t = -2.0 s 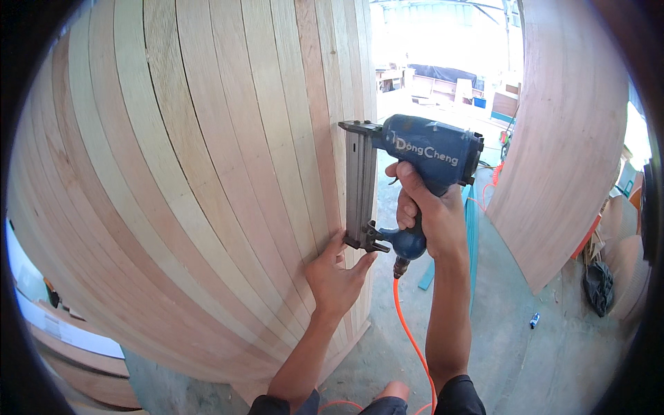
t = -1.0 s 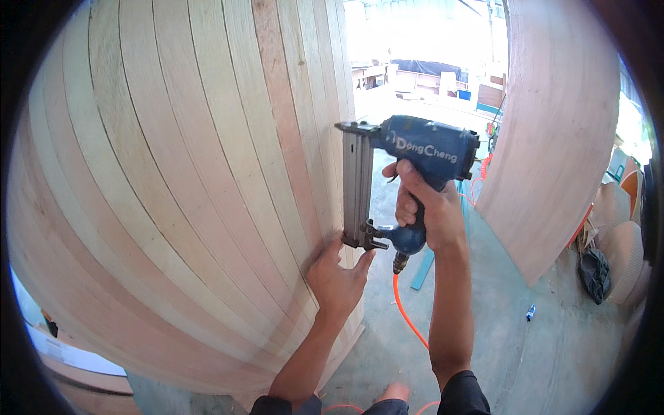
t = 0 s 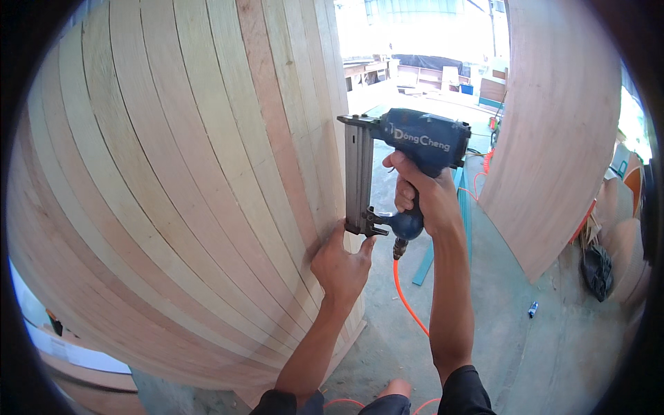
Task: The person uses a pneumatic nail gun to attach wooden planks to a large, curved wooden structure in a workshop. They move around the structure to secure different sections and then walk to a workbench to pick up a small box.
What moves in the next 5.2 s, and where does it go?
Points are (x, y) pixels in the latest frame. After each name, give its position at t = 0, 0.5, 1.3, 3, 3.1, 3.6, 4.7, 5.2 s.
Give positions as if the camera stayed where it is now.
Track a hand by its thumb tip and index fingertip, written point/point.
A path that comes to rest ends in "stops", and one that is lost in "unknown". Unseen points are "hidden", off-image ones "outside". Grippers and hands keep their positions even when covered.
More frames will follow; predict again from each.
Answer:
blue pneumatic nail gun: (413, 151) (399, 158) (402, 160) (478, 360) (463, 370) (425, 412) (413, 412) (414, 404)
orange air hose: (408, 308) (408, 305) (409, 304) outside outside (459, 409) (443, 394) (442, 395)
right hand: (392, 157)/(390, 166) (380, 164)/(381, 173) (386, 165)/(385, 172) (464, 361)/(475, 359) (448, 375)/(459, 374) outside (404, 413)/(406, 411) (409, 411)/(411, 411)

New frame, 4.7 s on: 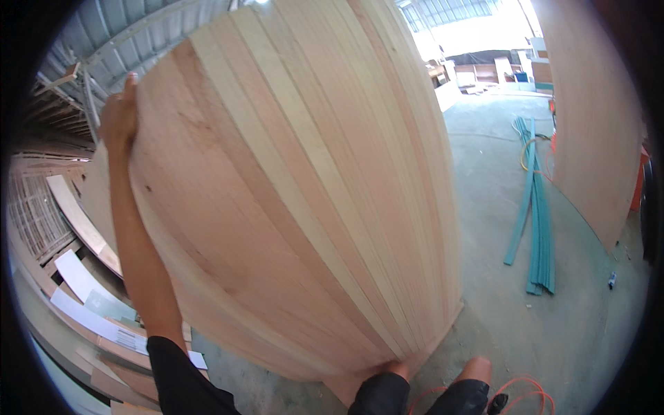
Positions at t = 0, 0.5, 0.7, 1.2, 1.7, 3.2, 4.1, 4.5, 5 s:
blue pneumatic nail gun: (498, 403) (501, 391) (503, 386) (510, 371) (519, 380) (545, 135) (490, 148) (453, 125) (371, 101)
orange air hose: (527, 382) (535, 375) (532, 372) (542, 389) (552, 410) hidden hidden hidden (446, 146)
left hand: (132, 75)/(129, 100) (139, 64)/(140, 91) (141, 64)/(142, 91) (153, 74)/(153, 108) (162, 101)/(151, 124) (101, 138)/(90, 197) (74, 211)/(60, 258) (85, 196)/(48, 214) unknown
right hand: (489, 404)/(491, 403) (495, 397)/(497, 399) (500, 395)/(501, 399) (496, 391)/(499, 394) (511, 382)/(514, 386) (545, 145)/(547, 146) (493, 146)/(493, 149) (454, 128)/(458, 127) (372, 101)/(373, 101)

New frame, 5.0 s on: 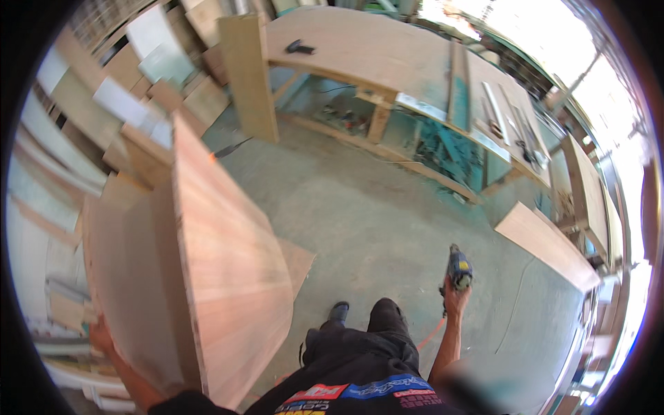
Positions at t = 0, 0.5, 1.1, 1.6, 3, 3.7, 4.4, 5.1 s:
blue pneumatic nail gun: (458, 272) (477, 173) (425, 85) hidden hidden (424, 80) stops
orange air hose: (428, 337) (434, 272) (443, 179) (360, 235) (360, 235) (412, 250) (417, 186) (436, 207)
left hand: (100, 310)/(96, 322) (171, 185)/(167, 187) (349, 184)/(335, 192) (379, 233)/(380, 242) (422, 240)/(421, 239) (408, 208)/(406, 204) (444, 231)/(436, 230) (455, 278)/(446, 277)
right hand: (451, 278)/(456, 277) (470, 178)/(482, 167) (425, 86)/(432, 78) (327, 98)/(322, 90) (321, 241)/(317, 245) (326, 252)/(323, 252) (440, 337)/(435, 335) (486, 357)/(482, 356)

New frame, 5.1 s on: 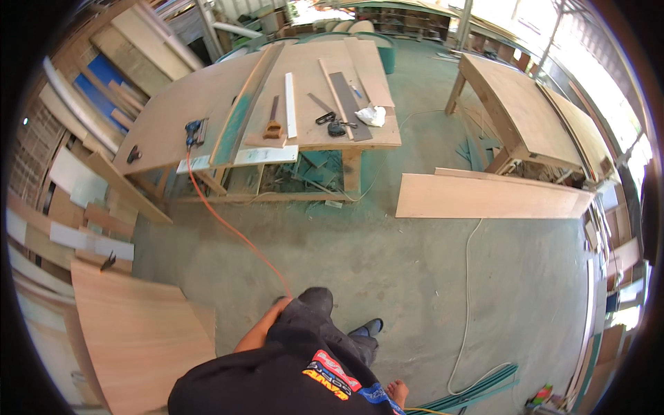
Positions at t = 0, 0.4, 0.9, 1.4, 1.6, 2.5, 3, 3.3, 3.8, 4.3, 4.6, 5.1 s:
blue pneumatic nail gun: (195, 132) (195, 132) (195, 132) (192, 133) (191, 117) (295, 115) hidden hidden hidden hidden hidden hidden
orange air hose: (249, 244) (187, 241) (187, 241) (187, 241) (181, 225) (280, 194) hidden hidden hidden hidden hidden hidden
left hand: (296, 307)/(292, 307) (279, 283)/(279, 286) (187, 157)/(182, 163) (189, 147)/(184, 150) (189, 137)/(186, 140) (297, 117)/(285, 121) (484, 123)/(481, 124) (530, 195)/(527, 193) (555, 212)/(550, 210) (596, 211)/(592, 210) (603, 203)/(600, 202) (610, 175)/(610, 178)
right hand: (397, 379)/(395, 377) (411, 362)/(408, 361) (371, 304)/(369, 306) (324, 294)/(322, 297) (310, 290)/(308, 293) (370, 313)/(368, 315) (449, 278)/(446, 279) (464, 291)/(461, 291) (549, 286)/(544, 291) (560, 278)/(559, 280) (573, 270)/(571, 272) (616, 243)/(615, 244)

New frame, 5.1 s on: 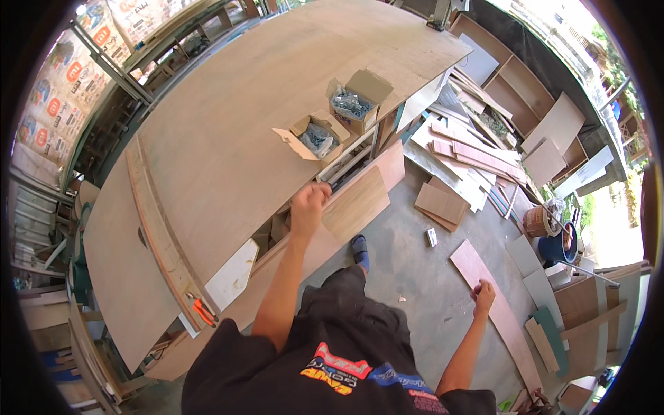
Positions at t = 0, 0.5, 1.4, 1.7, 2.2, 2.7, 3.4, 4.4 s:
left hand: (320, 188)/(328, 192) (317, 153)/(306, 145) (311, 166)/(304, 163) (313, 161)/(301, 157) (315, 162)/(309, 165) (322, 157)/(319, 158) (292, 141)/(294, 139) (331, 154)/(319, 152)
right hand: (481, 279)/(477, 279) (428, 262)/(427, 264) (455, 210)/(453, 214) (450, 200)/(447, 205) (449, 200)/(447, 202) (392, 182)/(391, 186) (434, 177)/(432, 182) (313, 149)/(312, 157)

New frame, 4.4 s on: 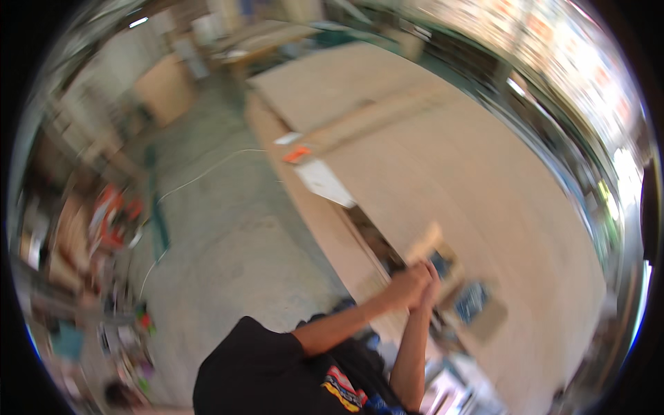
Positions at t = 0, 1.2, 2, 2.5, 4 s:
handful of dark screws: hidden (214, 235) (186, 151) (179, 109) (158, 96)
left hand: (423, 279)/(426, 269) (208, 230)/(215, 221) (185, 146)/(187, 144) (179, 106)/(182, 104) (157, 96)/(158, 95)
right hand: (429, 262)/(421, 260) (200, 233)/(202, 232) (165, 78)/(151, 91) (160, 75)/(159, 80) (176, 94)/(178, 96)

